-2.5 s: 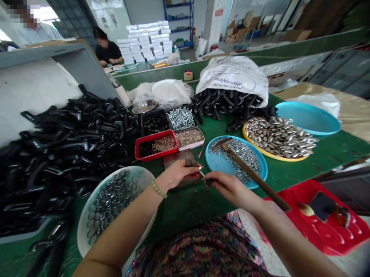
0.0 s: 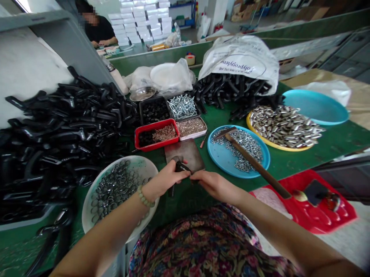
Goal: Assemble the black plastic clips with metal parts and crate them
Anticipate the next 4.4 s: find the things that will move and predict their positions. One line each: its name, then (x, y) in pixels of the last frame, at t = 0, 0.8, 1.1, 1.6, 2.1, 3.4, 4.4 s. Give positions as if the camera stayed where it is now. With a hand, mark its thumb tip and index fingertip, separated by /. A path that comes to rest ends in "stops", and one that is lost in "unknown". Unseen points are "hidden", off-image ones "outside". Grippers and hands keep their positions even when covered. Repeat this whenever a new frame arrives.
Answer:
wooden-handled hammer: (254, 162) (254, 162) (254, 162) (254, 162) (254, 162) (239, 150) (271, 143)
screw with black knob: (191, 175) (189, 172) (172, 161) (186, 161) (186, 163) (188, 162) hidden
slotted black plastic handle: (180, 168) (179, 168) (166, 157) (183, 157) (184, 157) (186, 157) (180, 157)
left hand: (193, 172)/(188, 164) (188, 175)/(182, 158) (182, 167)/(173, 147) (185, 166)/(186, 157) (185, 164)/(182, 148) (185, 162)/(187, 156) (186, 145)/(180, 143)
right hand: (199, 183)/(192, 179) (189, 175)/(191, 167) (174, 147)/(175, 146) (169, 130)/(167, 129) (188, 149)/(189, 151) (225, 149)/(225, 140) (209, 147)/(211, 142)

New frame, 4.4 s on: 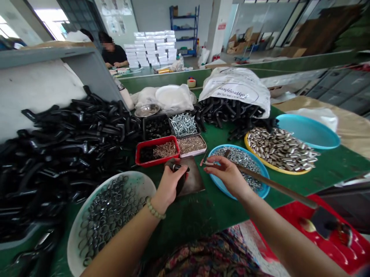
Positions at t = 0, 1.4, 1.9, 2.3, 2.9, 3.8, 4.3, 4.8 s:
slotted black plastic handle: (179, 176) (180, 174) (173, 176) (182, 185) (174, 207) (173, 176) (178, 183) (178, 183)
curved black plastic handle: hidden hidden hidden hidden (208, 203) (169, 171) stops
silver metal spring: (208, 164) (188, 171) (178, 172) (176, 164) (182, 176) (187, 173) stops
left hand: (185, 164)/(180, 161) (188, 174)/(186, 165) (182, 174)/(179, 172) (179, 166)/(178, 172) (182, 184)/(180, 186) (179, 184)/(185, 181) (164, 148)/(165, 147) (168, 147)/(168, 146)
right hand: (208, 167)/(209, 162) (188, 166)/(192, 168) (226, 120)/(222, 119) unknown

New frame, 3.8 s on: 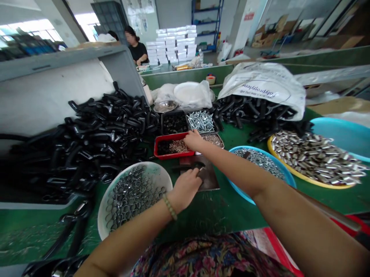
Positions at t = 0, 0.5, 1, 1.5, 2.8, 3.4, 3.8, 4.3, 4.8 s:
wooden-handled hammer: (247, 155) (247, 155) (247, 155) (247, 155) (229, 172) (235, 155) (253, 152) stops
slotted black plastic handle: (188, 170) (193, 177) (193, 177) (194, 180) (198, 177) (193, 169) stops
curved black plastic handle: (185, 165) (187, 167) (187, 167) (190, 167) (195, 166) (201, 180) (201, 182) stops
left hand: (195, 179)/(200, 176) (180, 143)/(181, 143) (184, 142)/(184, 141) (181, 146)/(185, 146) (195, 183)/(196, 176) (194, 172)/(193, 178) (203, 145)/(200, 147) (204, 136)/(203, 137) (198, 167)/(198, 167)
right hand: (186, 143)/(186, 144) (183, 141)/(183, 141) (207, 162)/(205, 163) (208, 167)/(206, 169) (219, 170)/(216, 166) (223, 148)/(223, 144) (207, 140)/(207, 140) (207, 140)/(207, 140) (206, 139)/(204, 139)

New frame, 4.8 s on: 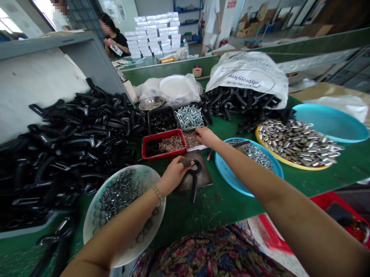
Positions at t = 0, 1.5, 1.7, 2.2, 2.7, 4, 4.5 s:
wooden-handled hammer: (243, 146) (243, 146) (243, 146) (243, 146) (235, 169) (221, 178) (229, 178)
left hand: (190, 166)/(190, 165) (187, 179)/(188, 178) (187, 180)/(187, 179) (188, 180)/(187, 180) (187, 180)/(188, 178) (193, 136)/(192, 138) (197, 132)/(195, 133)
right hand: (197, 135)/(195, 135) (191, 157)/(190, 159) (191, 158)/(190, 159) (199, 162)/(194, 157) (229, 165)/(227, 156) (214, 174)/(209, 161) (222, 172)/(219, 162)

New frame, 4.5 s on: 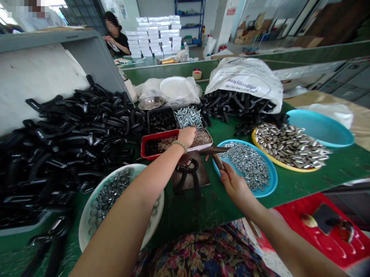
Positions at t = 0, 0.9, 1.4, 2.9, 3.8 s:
wooden-handled hammer: (227, 177) (229, 186) (225, 184) (251, 170) (262, 185)
slotted black plastic handle: (183, 175) (188, 169) (188, 170) (183, 174) (193, 185)
curved black plastic handle: (196, 179) (196, 182) (196, 183) (196, 180) (209, 183)
left hand: (197, 132)/(195, 134) (191, 170)/(190, 170) (191, 171)/(189, 170) (165, 149)/(165, 147) (176, 174)/(177, 169)
right hand: (221, 171)/(217, 162) (222, 177)/(219, 168) (219, 179)/(215, 171) (243, 167)/(243, 157) (204, 174)/(210, 190)

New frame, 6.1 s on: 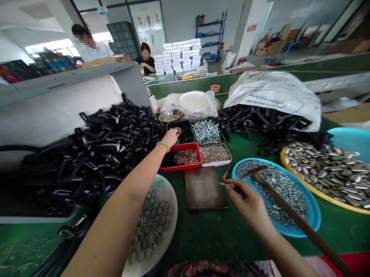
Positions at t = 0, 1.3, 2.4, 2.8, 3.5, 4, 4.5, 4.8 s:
screw with black knob: (226, 185) (188, 210) (198, 214) (300, 208) (252, 211) (232, 204) (220, 203) (216, 198)
left hand: (180, 137)/(183, 136) (180, 208)/(181, 198) (192, 201)/(188, 192) (270, 210)/(270, 208) (244, 197)/(242, 190) (211, 192)/(219, 197) (186, 190)/(196, 182) (130, 173)/(137, 171)
right hand: (225, 188)/(223, 182) (193, 211)/(189, 204) (210, 228)/(198, 219) (302, 216)/(298, 203) (261, 221)/(251, 210) (237, 209)/(230, 202) (226, 207)/(222, 201) (222, 202)/(219, 196)

